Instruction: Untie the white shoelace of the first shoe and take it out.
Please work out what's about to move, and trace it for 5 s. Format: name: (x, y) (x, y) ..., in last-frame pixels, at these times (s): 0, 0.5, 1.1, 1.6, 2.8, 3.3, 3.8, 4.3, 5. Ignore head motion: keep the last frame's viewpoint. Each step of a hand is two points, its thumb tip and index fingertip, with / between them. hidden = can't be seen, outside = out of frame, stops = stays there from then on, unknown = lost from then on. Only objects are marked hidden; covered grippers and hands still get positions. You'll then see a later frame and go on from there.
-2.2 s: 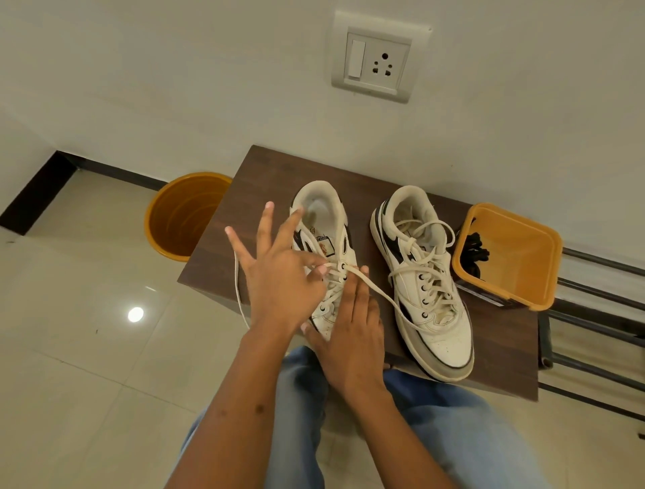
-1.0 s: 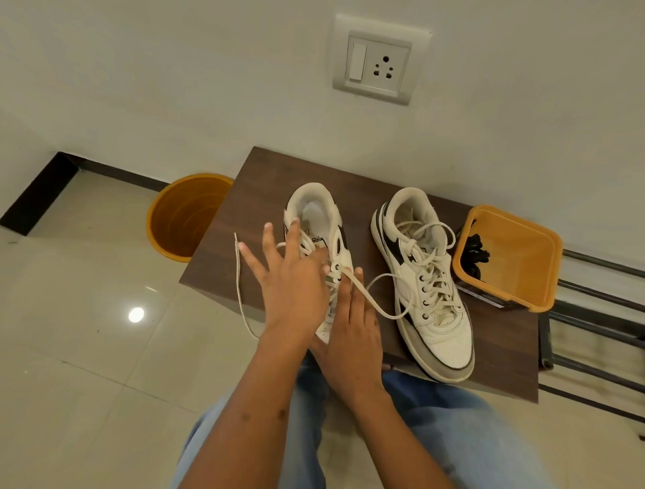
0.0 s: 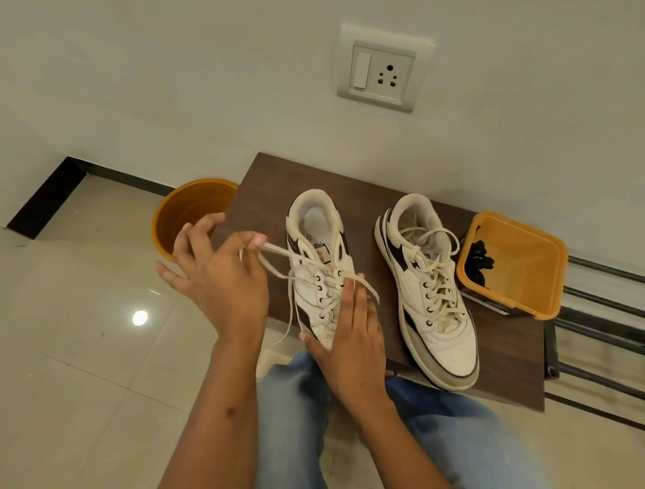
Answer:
white sneaker with black trim: (322, 272) (328, 270) (320, 274) (328, 270) (317, 280) (313, 283) (313, 282) (321, 283) (314, 283)
white shoelace: (299, 262) (332, 280) (312, 271) (331, 281) (319, 280) (320, 285) (317, 284) (345, 275) (324, 276)
left hand: (254, 238)/(257, 236) (329, 270)/(327, 271) (285, 245)/(293, 243) (331, 264)/(327, 261) (322, 243)/(298, 206) (316, 248)/(305, 226) (310, 253)/(259, 219) (314, 251)/(296, 235) (317, 253)/(303, 233)
right hand: (299, 331)/(352, 277) (300, 330)/(353, 278) (299, 332)/(350, 276) (302, 329)/(352, 275) (332, 276)/(328, 253) (334, 282)/(325, 274) (328, 279)/(322, 261) (379, 263)/(379, 259) (325, 294)/(320, 281)

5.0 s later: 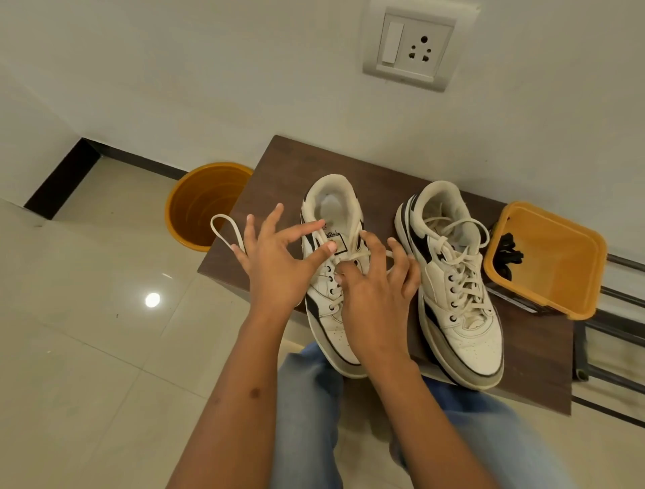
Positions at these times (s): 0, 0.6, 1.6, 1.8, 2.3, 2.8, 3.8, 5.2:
white shoelace: (343, 265) (343, 264) (342, 266) (340, 279) (371, 289) (345, 290) (340, 287) (351, 275)
left hand: (338, 240)/(323, 219) (338, 240)/(325, 222) (340, 238)/(335, 223) (335, 239)/(328, 224) (336, 239)/(327, 224) (341, 241)/(328, 220) (333, 240)/(320, 223) (335, 242)/(319, 206)
right hand: (343, 284)/(339, 270) (349, 272)/(342, 252) (344, 276)/(334, 259) (349, 272)/(341, 268) (425, 233)/(457, 209) (348, 286)/(343, 276) (341, 284)/(339, 281) (358, 270)/(355, 262)

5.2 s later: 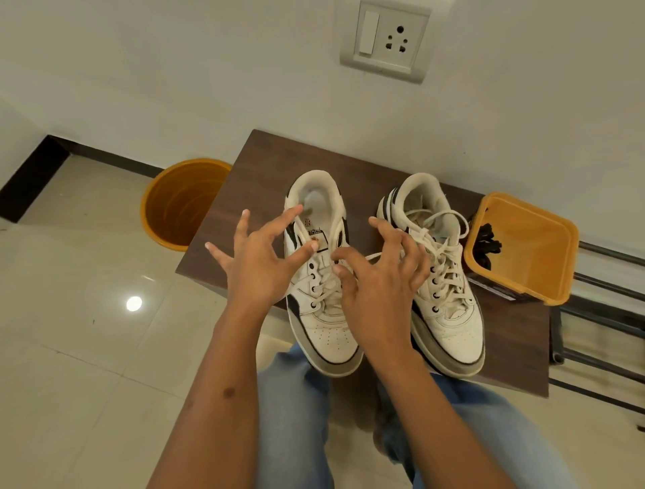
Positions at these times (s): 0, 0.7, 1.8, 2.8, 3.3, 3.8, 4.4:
white sneaker with black trim: (321, 272) (321, 274) (326, 269) (315, 244) (310, 245) (316, 245) (316, 240)
white shoelace: (334, 270) (351, 275) (344, 288) (339, 259) (314, 259) (336, 257) (334, 254)
left hand: (316, 237)/(299, 201) (308, 237)/(301, 205) (332, 271)/(329, 265) (318, 246)/(312, 235) (238, 243)/(235, 238) (311, 240)/(313, 237) (325, 246)/(321, 238)
right hand: (340, 265)/(338, 256) (380, 238)/(382, 226) (300, 347)/(336, 307) (304, 317)/(323, 276) (305, 315)/(323, 276) (304, 316)/(324, 276) (306, 315)/(328, 273)

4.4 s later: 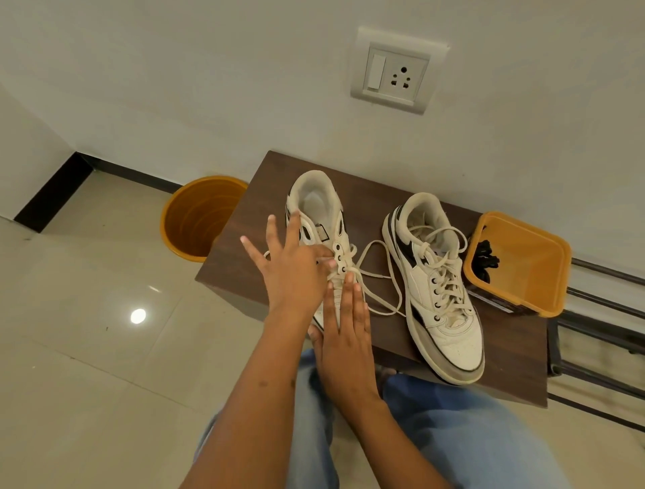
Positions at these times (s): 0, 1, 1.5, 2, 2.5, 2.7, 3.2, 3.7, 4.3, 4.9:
white sneaker with black trim: (326, 252) (318, 253) (319, 254) (319, 254) (320, 252) (321, 250) (316, 253) stops
white shoelace: (343, 265) (311, 273) (322, 274) (323, 271) (332, 272) (331, 272) (325, 267) (312, 273) (322, 272) (287, 274)
left hand: (335, 257)/(331, 250) (186, 260)/(184, 254) (315, 258)/(312, 251) (313, 259)/(312, 260) (328, 257)/(324, 253) (329, 257)/(321, 253) (307, 247)/(312, 238) (287, 244)/(290, 241) (325, 260)/(319, 251) (277, 241)/(277, 235)

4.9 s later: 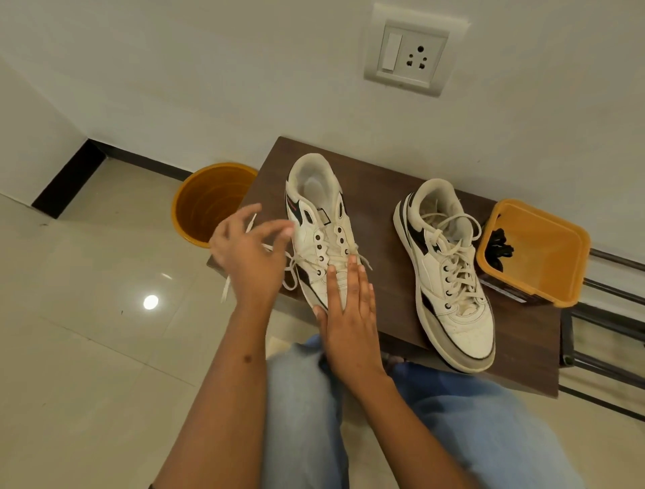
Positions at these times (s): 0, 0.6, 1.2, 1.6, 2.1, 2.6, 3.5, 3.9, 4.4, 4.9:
white shoelace: (297, 260) (279, 250) (277, 252) (324, 255) (331, 256) (347, 252) (329, 258) (374, 245) (324, 266) (339, 279)
left hand: (288, 227)/(288, 221) (250, 228)/(249, 227) (256, 244)/(255, 226) (330, 227)/(291, 183) (313, 232)/(291, 192) (313, 232)/(292, 195) (313, 229)/(272, 190) (311, 231)/(270, 191) (311, 231)/(272, 191) (315, 244)/(280, 203)
right hand: (321, 304)/(337, 266) (320, 305)/(335, 267) (319, 299)/(330, 264) (333, 264)/(327, 253) (341, 259)/(331, 248) (382, 245)/(378, 226) (326, 264)/(323, 246) (443, 215)/(442, 212) (329, 272)/(322, 269) (342, 274)/(348, 273)

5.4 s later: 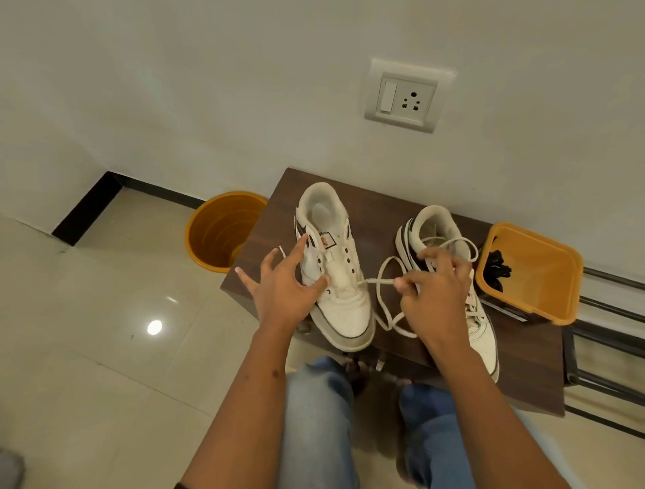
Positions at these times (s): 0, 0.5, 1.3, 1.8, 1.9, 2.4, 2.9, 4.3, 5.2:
white sneaker with black trim: (333, 267) (323, 266) (341, 249) (344, 252) stops
white shoelace: (375, 282) (347, 300) (354, 282) (350, 285) (348, 288) (366, 276) (370, 274) (387, 274) (391, 279)
left hand: (328, 270)/(303, 232) (348, 312)/(300, 250) (334, 278)/(301, 256) (341, 288)/(307, 259) (339, 289)/(307, 262) (340, 290)/(310, 262) (342, 288)/(314, 261) stops
right hand: (400, 281)/(399, 281) (344, 295)/(347, 296) (371, 288)/(368, 295) (355, 293)/(358, 289) (353, 297)/(353, 292) (407, 275)/(408, 258) (407, 275)/(401, 269) (420, 277)/(414, 268) (409, 282)/(403, 276)

